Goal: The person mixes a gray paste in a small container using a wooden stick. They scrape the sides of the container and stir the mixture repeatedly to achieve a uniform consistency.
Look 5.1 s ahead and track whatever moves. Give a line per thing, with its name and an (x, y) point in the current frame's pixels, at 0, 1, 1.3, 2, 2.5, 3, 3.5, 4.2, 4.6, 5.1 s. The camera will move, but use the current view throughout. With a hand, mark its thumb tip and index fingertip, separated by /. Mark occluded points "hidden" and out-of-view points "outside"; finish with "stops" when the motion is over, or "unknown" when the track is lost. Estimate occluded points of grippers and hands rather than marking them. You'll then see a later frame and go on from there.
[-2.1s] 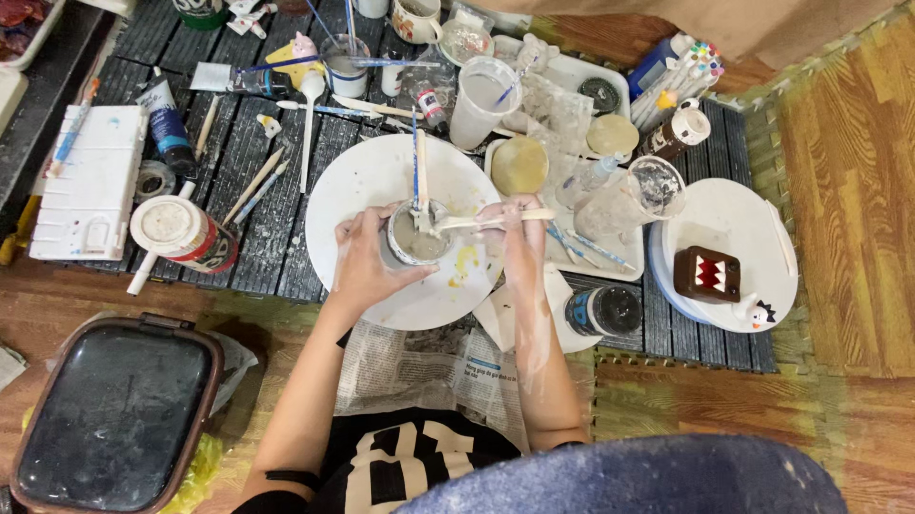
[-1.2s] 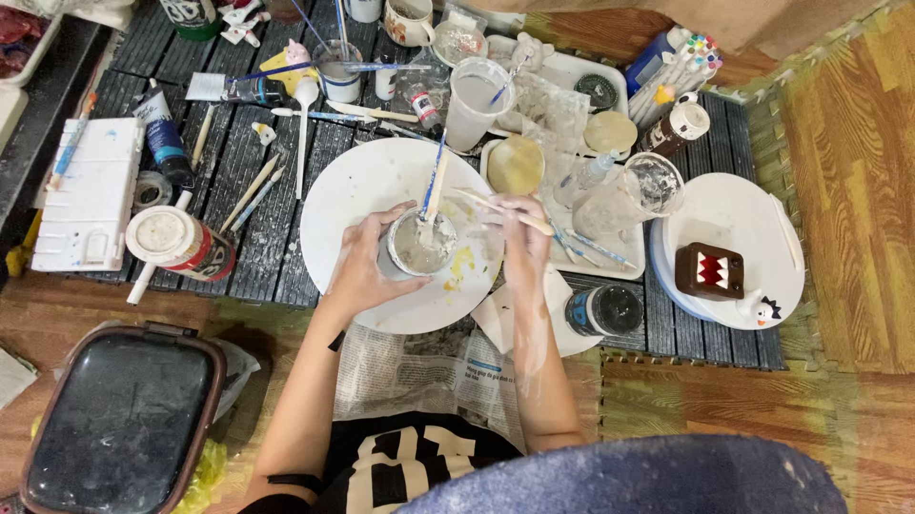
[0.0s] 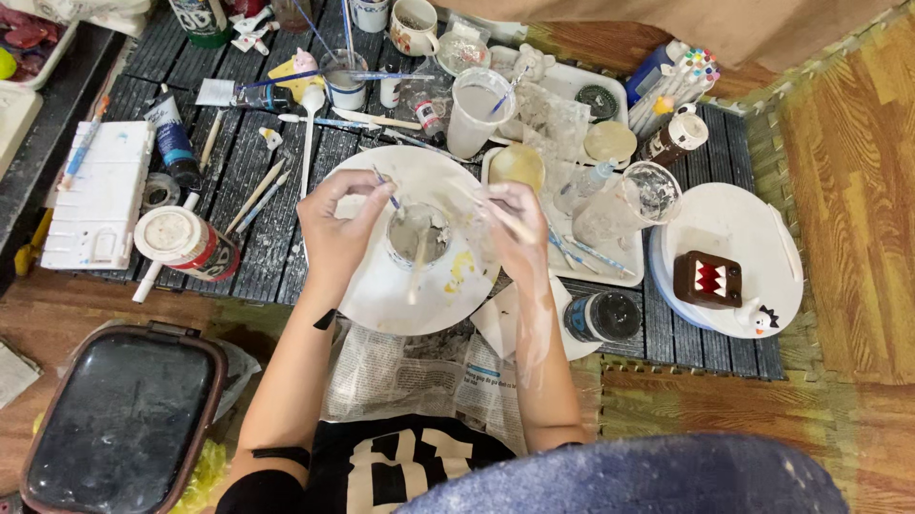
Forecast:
thin blue paintbrush: (387, 191) (402, 180) (411, 180) (390, 181) (383, 173) (386, 171) (391, 174) (394, 175) (398, 181) (400, 182)
pale wooden sculpting stick: (500, 214) (493, 213) (477, 209) (473, 221) (493, 211) (476, 224) (474, 220) (492, 213) (476, 221) (477, 222)
left hand: (387, 190)/(378, 184) (400, 169)/(388, 167) (405, 170)/(395, 170) (380, 166)/(373, 166) (372, 162)/(375, 151) (373, 159)/(372, 152) (380, 164)/(375, 161) (389, 163)/(377, 165) stops
right hand: (484, 212)/(496, 190) (502, 204)/(507, 205) (486, 202)/(494, 201) (482, 217)/(487, 213) (518, 202)/(512, 196) (492, 211)/(490, 210) (485, 209)/(485, 208) (500, 207)/(501, 208) (483, 211)/(484, 213) (481, 214)/(483, 213)

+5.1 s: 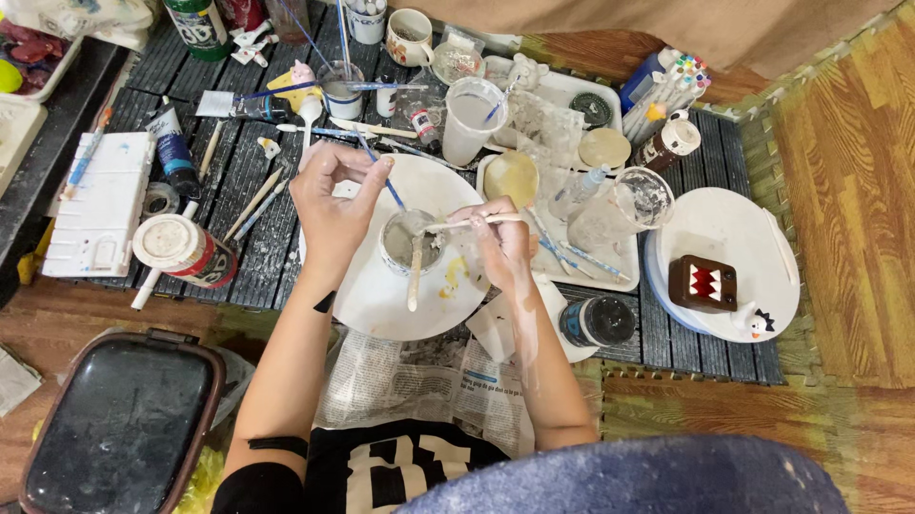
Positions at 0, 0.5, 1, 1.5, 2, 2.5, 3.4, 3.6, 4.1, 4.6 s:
thin blue paintbrush: (386, 181) (384, 181) (378, 175) (369, 176) (361, 168) (328, 182) (419, 60) (492, 64) (489, 80) (489, 80)
pale wooden sculpting stick: (469, 223) (465, 218) (469, 215) (479, 217) (457, 218) (475, 216) (548, 258) (547, 252) (521, 289) (516, 256)
flat wooden spatula stick: (415, 274) (415, 274) (415, 274) (415, 274) (415, 274) (415, 274) (415, 274) (415, 274) (415, 274) (418, 248)
left hand: (386, 164)/(368, 169) (383, 162)/(367, 167) (379, 157)/(362, 166) (363, 152)/(352, 157) (356, 147)/(346, 153) (316, 165)/(308, 169) (414, 54)/(401, 50) (498, 56)/(486, 45) (357, 230)/(349, 226) (416, 293)/(417, 265)
right hand: (473, 215)/(475, 214) (473, 211)/(475, 211) (477, 210)/(478, 209) (502, 198)/(497, 202) (473, 204)/(470, 205) (495, 204)/(490, 201) (558, 264)/(560, 254) (557, 260)/(565, 250) (543, 286)/(547, 283) (542, 278)/(534, 263)

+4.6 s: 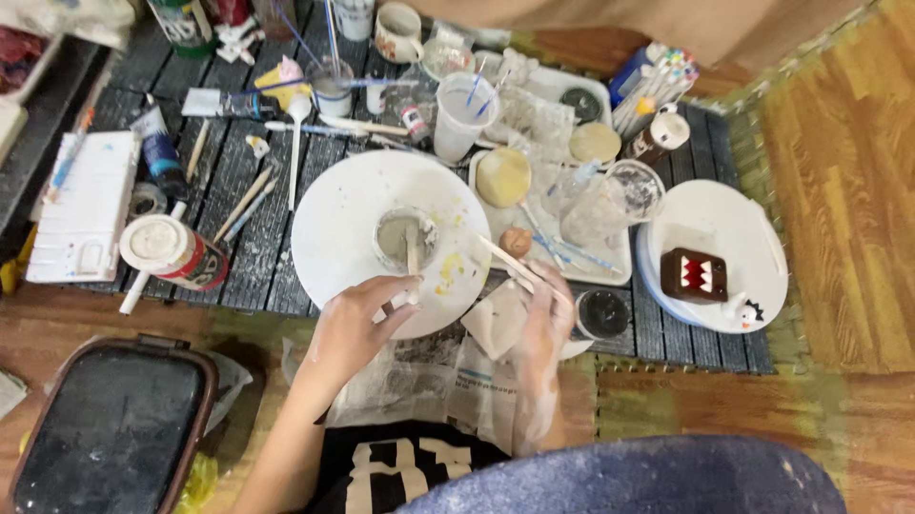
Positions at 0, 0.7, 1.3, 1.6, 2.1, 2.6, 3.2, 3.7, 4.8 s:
pale wooden sculpting stick: (515, 264) (461, 298) (436, 299) (422, 278) (447, 289) (448, 280) (436, 288) (453, 278) (424, 305)
flat wooden spatula stick: (413, 263) (384, 277) (388, 278) (386, 284) (387, 276) (391, 281) (397, 265) (396, 268) (390, 262)
left hand: (412, 308)/(413, 279) (362, 304)/(366, 295) (368, 312)/(373, 304) (372, 315)/(376, 306) (368, 312)/(373, 305) (365, 316)/(370, 308) (376, 312)/(382, 286) (373, 319)/(382, 296) (360, 298)/(361, 279)
right hand: (541, 286)/(532, 271) (475, 311)/(475, 305) (449, 316)/(449, 313) (437, 311)/(437, 309) (460, 311)/(459, 310) (457, 302)/(457, 298) (446, 307)/(448, 305) (460, 292)/(460, 290) (432, 321)/(435, 319)

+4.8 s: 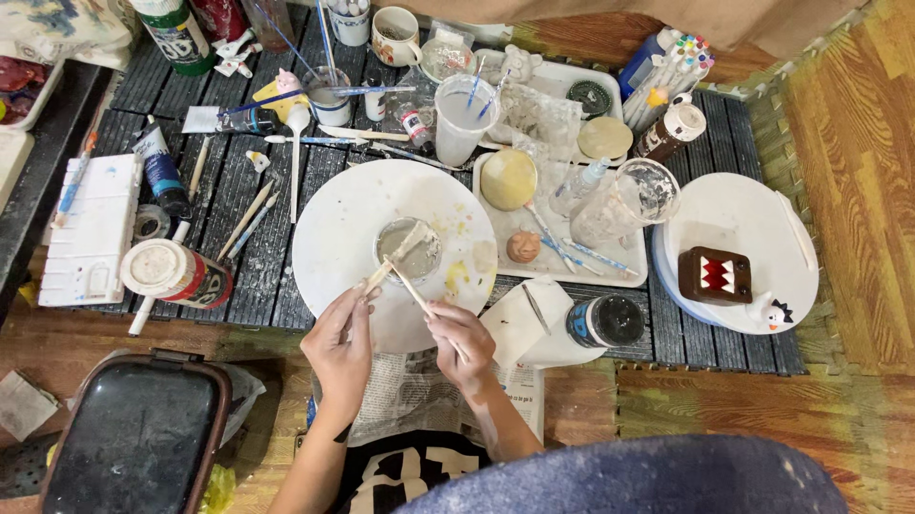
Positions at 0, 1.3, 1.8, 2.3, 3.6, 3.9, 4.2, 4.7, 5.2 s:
pale wooden sculpting stick: (425, 307) (416, 277) (420, 299) (454, 270) (432, 308) (424, 303) (437, 276) (448, 282) (467, 294)
left hand: (361, 302)/(361, 283) (361, 303)/(366, 303) (376, 305)/(373, 310) (370, 305)/(364, 316) (370, 300)/(349, 292) (368, 302)/(335, 268) (374, 303)/(352, 280) (382, 309)/(372, 300) (383, 308)/(368, 295)
right hand: (433, 322)/(436, 321) (424, 305)/(425, 303) (434, 316)/(433, 318) (473, 296)/(468, 291) (445, 318)/(443, 318) (433, 323)/(435, 321) (443, 300)/(443, 297) (452, 300)/(452, 299) (486, 306)/(481, 305)

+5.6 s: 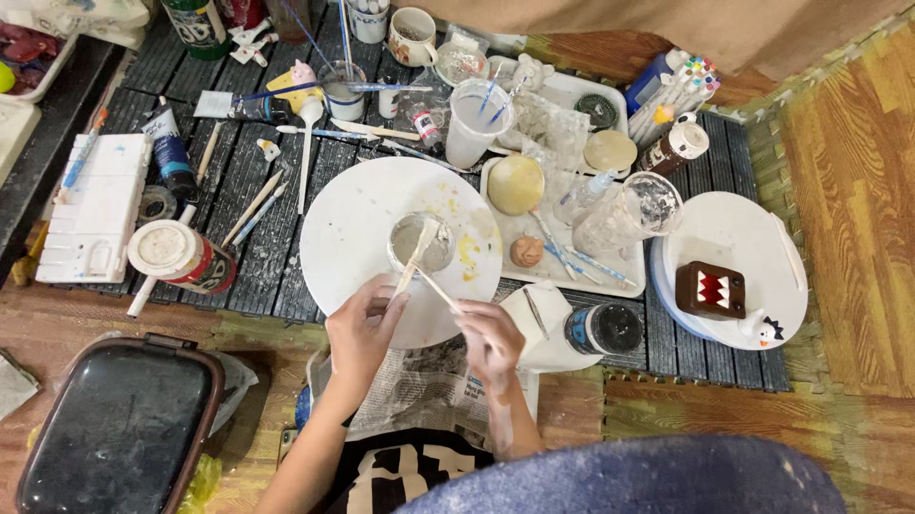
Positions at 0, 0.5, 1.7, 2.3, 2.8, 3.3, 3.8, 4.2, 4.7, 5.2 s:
pale wooden sculpting stick: (448, 300) (475, 271) (498, 271) (504, 273) (523, 278) (454, 297) (468, 302) (440, 267) (482, 296) (471, 304)
flat wooden spatula stick: (412, 266) (414, 261) (393, 256) (392, 252) (399, 255) (412, 263) (414, 269) (413, 280) (412, 269) (417, 277)
left hand: (402, 295)/(386, 275) (403, 297)/(396, 284) (389, 292)/(380, 287) (390, 290)/(382, 287) (392, 293)/(386, 289) (400, 302)/(395, 304) (405, 305)/(397, 308) (407, 312)/(398, 316) (403, 306)/(390, 312) (396, 304)/(391, 305)
right hand: (459, 317)/(463, 316) (484, 298)/(483, 296) (516, 268)/(504, 268) (526, 271)/(515, 271) (551, 282)/(545, 277) (469, 308)/(473, 304) (498, 319)/(496, 311) (457, 300)/(454, 298) (509, 323)/(505, 305) (500, 320)/(495, 310)

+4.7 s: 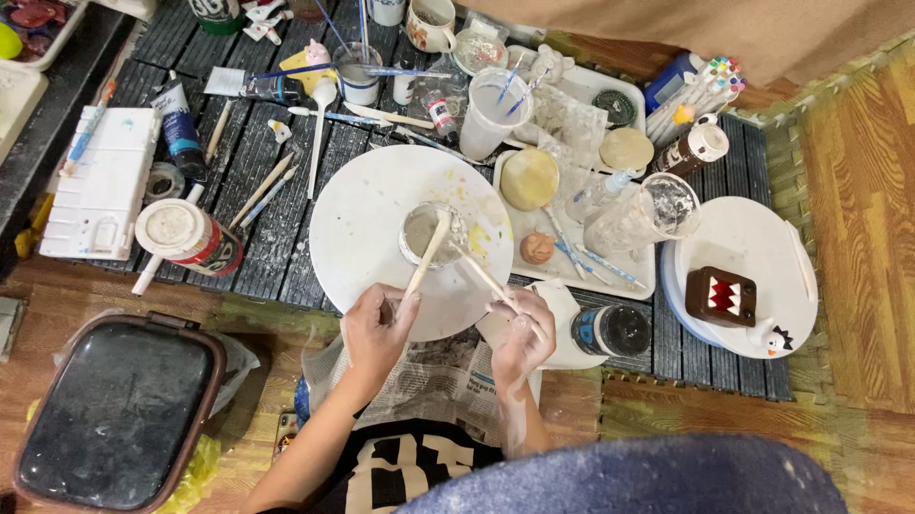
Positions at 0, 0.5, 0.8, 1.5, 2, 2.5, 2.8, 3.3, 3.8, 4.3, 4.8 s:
pale wooden sculpting stick: (496, 288) (484, 296) (523, 258) (510, 272) (524, 266) (510, 280) (541, 299) (557, 291) (509, 263) (554, 284) (522, 307)
flat wooden spatula stick: (426, 258) (431, 267) (421, 261) (401, 250) (400, 246) (401, 247) (405, 256) (413, 273) (414, 269) (412, 263) (407, 265)
left hand: (415, 295)/(402, 301) (409, 292)/(403, 293) (398, 293)/(397, 294) (388, 288)/(389, 279) (387, 287)/(386, 278) (387, 288)/(388, 282) (392, 297)/(393, 294) (398, 312)/(402, 313) (404, 306)/(405, 306) (401, 302)/(400, 304) (398, 302)/(397, 303)
right hand: (522, 317)/(518, 299) (513, 314)/(508, 303) (540, 295)/(535, 278) (541, 281)/(529, 275) (550, 289)/(547, 281) (540, 305)/(531, 303) (572, 318)/(563, 313) (587, 303)/(576, 295) (545, 275)/(533, 271) (583, 296)/(574, 292) (555, 309)/(540, 307)

